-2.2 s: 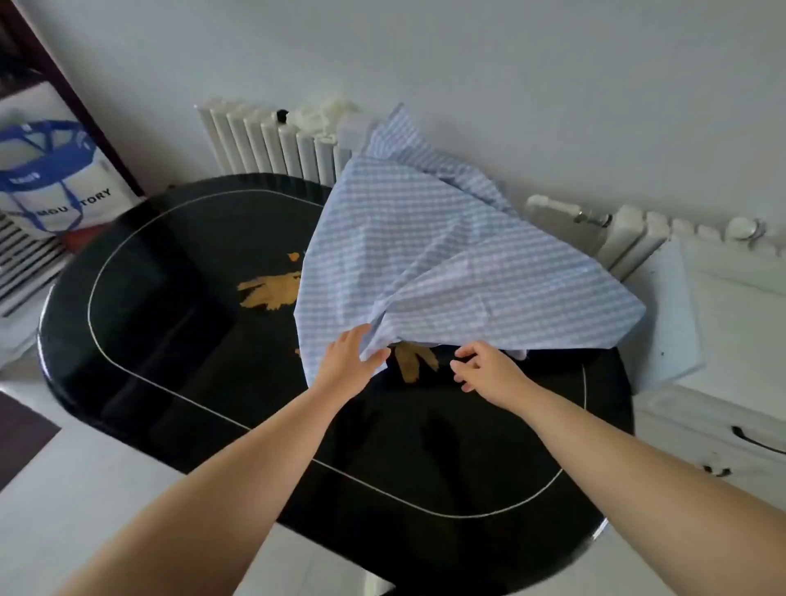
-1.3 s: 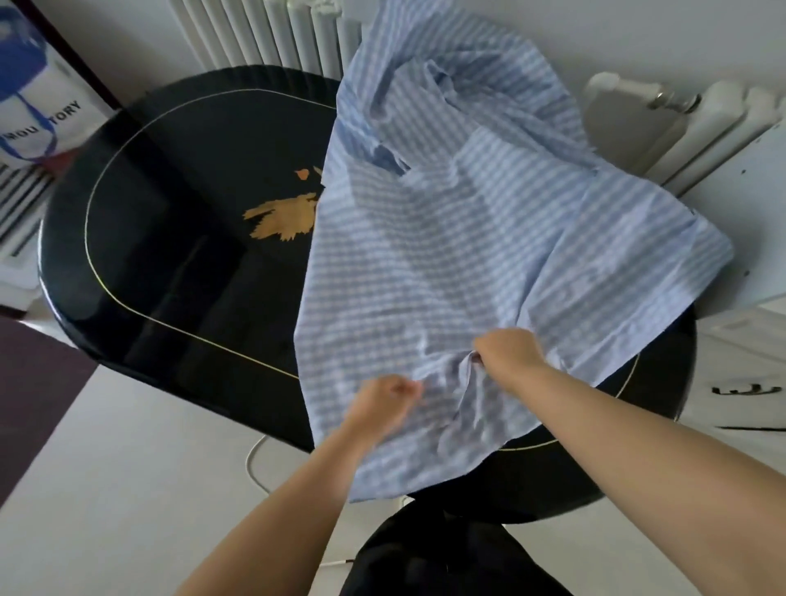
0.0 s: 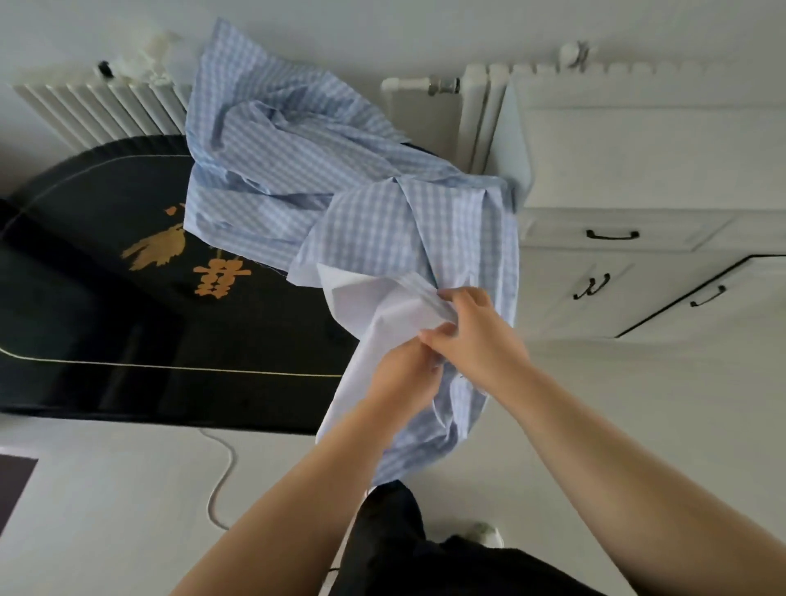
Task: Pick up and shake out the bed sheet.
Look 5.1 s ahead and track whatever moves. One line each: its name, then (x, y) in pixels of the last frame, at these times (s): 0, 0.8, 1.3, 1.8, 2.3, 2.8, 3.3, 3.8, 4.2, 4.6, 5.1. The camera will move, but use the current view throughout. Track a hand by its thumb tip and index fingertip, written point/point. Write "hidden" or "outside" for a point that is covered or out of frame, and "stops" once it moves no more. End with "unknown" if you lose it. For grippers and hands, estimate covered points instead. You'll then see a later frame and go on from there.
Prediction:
blue and white checked bed sheet: (375, 221) (528, 324) (572, 284) (655, 342) (556, 339) (517, 332) (532, 365) (551, 392) (785, 541) outside outside
left hand: (437, 356)/(446, 345) (527, 289)/(506, 285) outside outside (473, 415)/(481, 384) (570, 398)/(560, 402) (678, 453)/(681, 417) (699, 387)/(665, 417) outside outside outside
right hand: (426, 325)/(443, 288) outside outside outside outside outside outside outside outside outside outside

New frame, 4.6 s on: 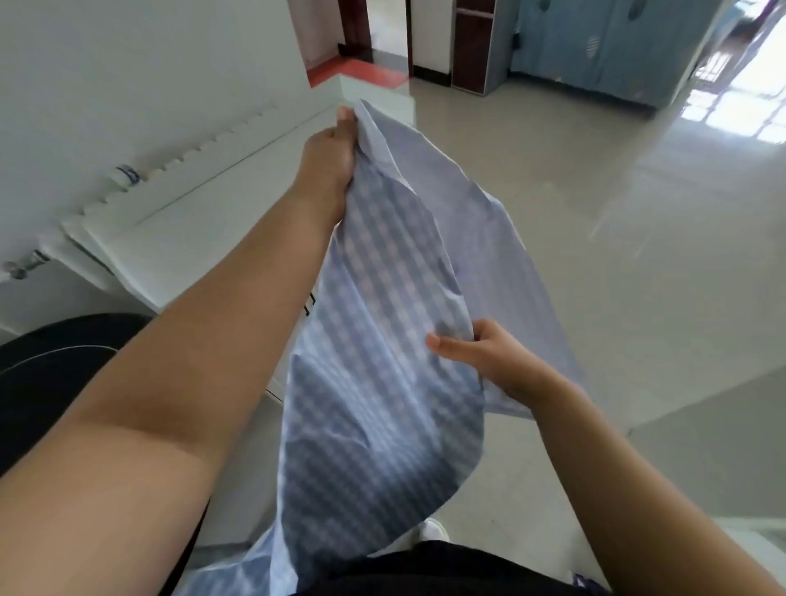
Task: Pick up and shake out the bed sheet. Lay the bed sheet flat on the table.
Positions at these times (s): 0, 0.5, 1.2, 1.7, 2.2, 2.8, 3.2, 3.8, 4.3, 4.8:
blue and white checked bed sheet: (387, 369) (431, 418) (369, 413) (278, 411) (219, 399) (191, 456) (181, 443) (146, 456) (165, 458) (169, 464)
left hand: (350, 104)/(374, 139) (409, 271)/(401, 266) (328, 304)/(329, 326) (227, 225)/(254, 241) (220, 219)/(228, 242) (208, 332)/(192, 282) (161, 308)/(170, 301) (123, 268)/(106, 314) (167, 324)/(173, 335) (161, 320)/(178, 351)
right hand: (424, 341)/(435, 362) (436, 273)/(437, 299) (366, 248)/(368, 285) (262, 396)/(293, 397) (220, 344)/(216, 343) (199, 254)/(202, 282) (204, 306)/(183, 287) (120, 351)/(157, 351) (147, 339)/(176, 337) (181, 338)/(225, 338)

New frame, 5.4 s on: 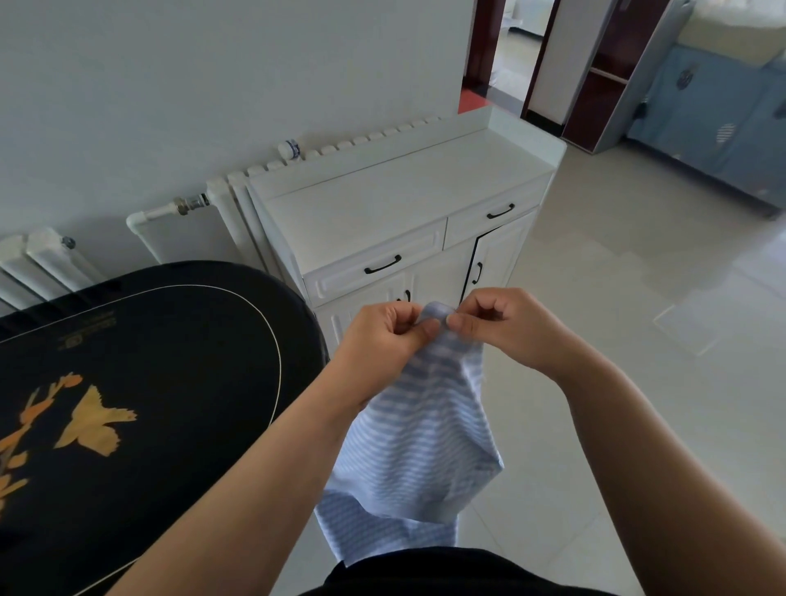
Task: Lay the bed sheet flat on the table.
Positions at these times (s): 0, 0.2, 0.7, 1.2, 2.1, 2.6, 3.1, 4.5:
blue and white checked bed sheet: (415, 442) (418, 446) (427, 412) (481, 380) (524, 335) (499, 334) (470, 340) (434, 319)
left hand: (439, 319)/(446, 328) (434, 312)/(438, 335) (452, 219)/(436, 252) (496, 112)/(454, 162) (537, 11)/(510, 43) (483, 19)/(457, 51) (392, 71)/(390, 104) (244, 116)/(265, 138)
right hand: (442, 319)/(459, 332) (445, 317)/(462, 333) (479, 263)/(476, 287) (551, 244)/(551, 292) (559, 311)/(544, 328) (525, 341)/(531, 349) (532, 341)/(544, 357) (553, 227)/(568, 244)

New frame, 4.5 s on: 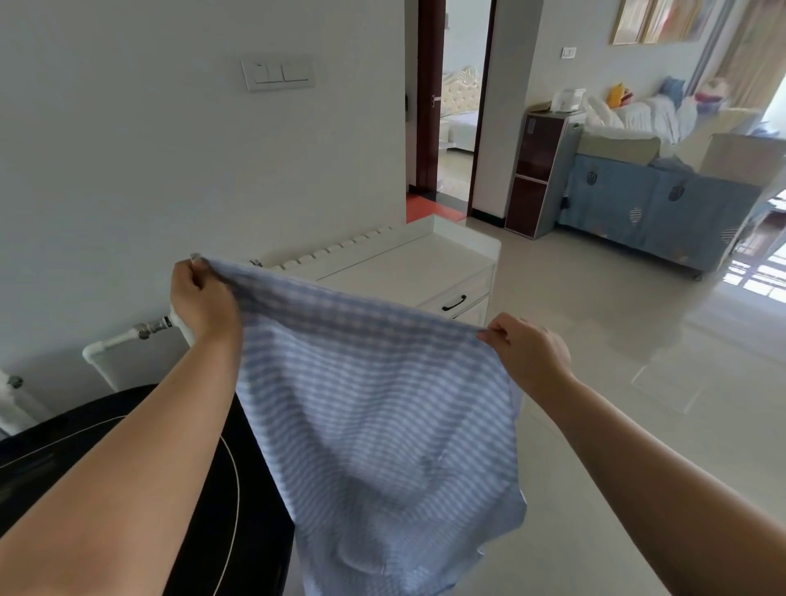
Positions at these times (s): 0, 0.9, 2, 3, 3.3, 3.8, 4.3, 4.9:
blue and white checked bed sheet: (381, 430) (416, 432) (398, 399) (377, 400) (362, 423) (366, 429) (376, 409) (384, 419)
left hand: (194, 264)/(211, 282) (446, 342)/(426, 258) (371, 263)/(368, 277) (267, 269)/(273, 271) (251, 295)/(258, 288) (212, 300)/(179, 301) (211, 307)/(198, 300) (246, 300)/(252, 292)
right hand: (479, 328)/(496, 341) (415, 303)/(410, 312) (423, 339)/(445, 359) (458, 389)/(486, 402) (437, 473)/(466, 466) (509, 386)/(521, 384) (535, 297)/(549, 260) (562, 326)/(580, 308)

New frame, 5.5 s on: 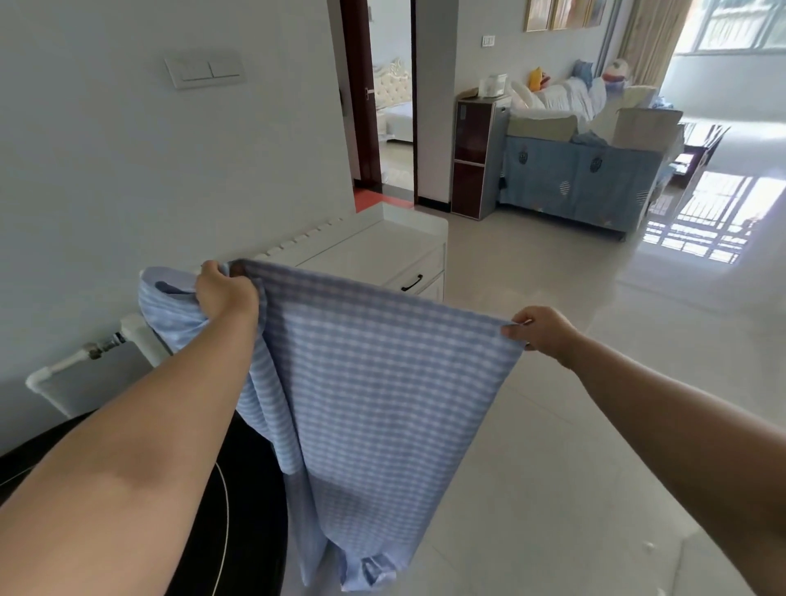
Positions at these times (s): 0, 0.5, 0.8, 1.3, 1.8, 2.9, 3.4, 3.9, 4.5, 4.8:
blue and white checked bed sheet: (362, 406) (354, 389) (368, 376) (403, 406) (434, 406) (462, 439) (442, 446) (438, 442) (425, 443) (415, 442)
left hand: (224, 286)/(231, 273) (209, 267)/(213, 271) (213, 270)/(215, 276) (366, 237)/(359, 247) (391, 248)/(408, 284) (419, 270)/(467, 314) (419, 279)/(446, 320) (422, 311)/(428, 321) (419, 315)/(435, 320) (418, 315)/(426, 318)
right hand: (499, 329)/(510, 331) (480, 295)/(487, 306) (511, 269)/(519, 286) (478, 366)/(483, 379) (424, 297)/(429, 315) (429, 317)/(421, 300) (435, 318)/(438, 316) (435, 319)/(441, 319) (426, 309)/(434, 308) (415, 301)/(427, 311)

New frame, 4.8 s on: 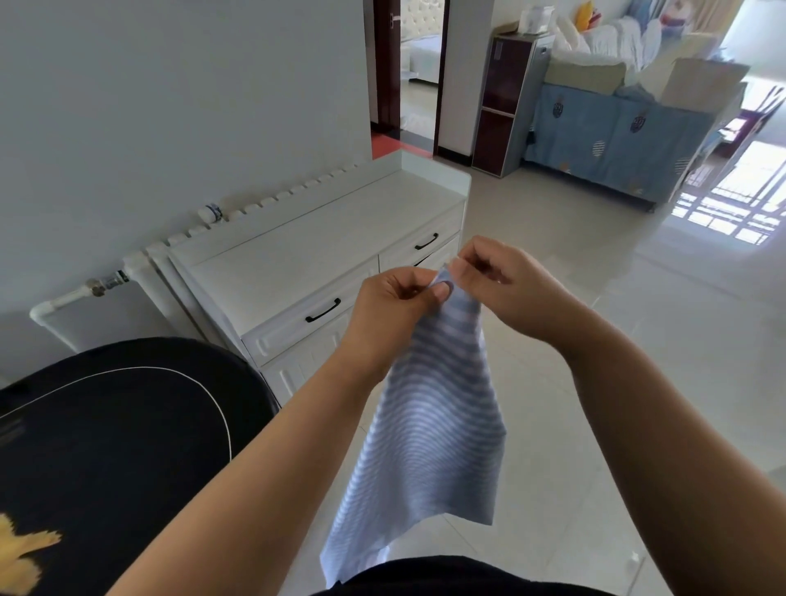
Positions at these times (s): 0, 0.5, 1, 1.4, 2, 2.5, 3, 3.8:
blue and white checked bed sheet: (430, 424) (414, 411) (416, 343) (393, 343) (390, 348) (393, 358) (384, 352) (361, 389)
left hand: (445, 285)/(452, 289) (423, 241)/(430, 247) (346, 171)/(358, 180) (298, 188)/(310, 196) (270, 204)/(270, 208) (266, 206)/(273, 212) (268, 204)/(287, 212) (261, 277)/(265, 270)
right hand: (444, 270)/(455, 282) (436, 264)/(458, 272) (478, 355)/(498, 351) (505, 372)/(510, 378) (556, 268)/(548, 261) (562, 258)/(558, 240) (504, 313)/(520, 315) (448, 371)/(446, 383)

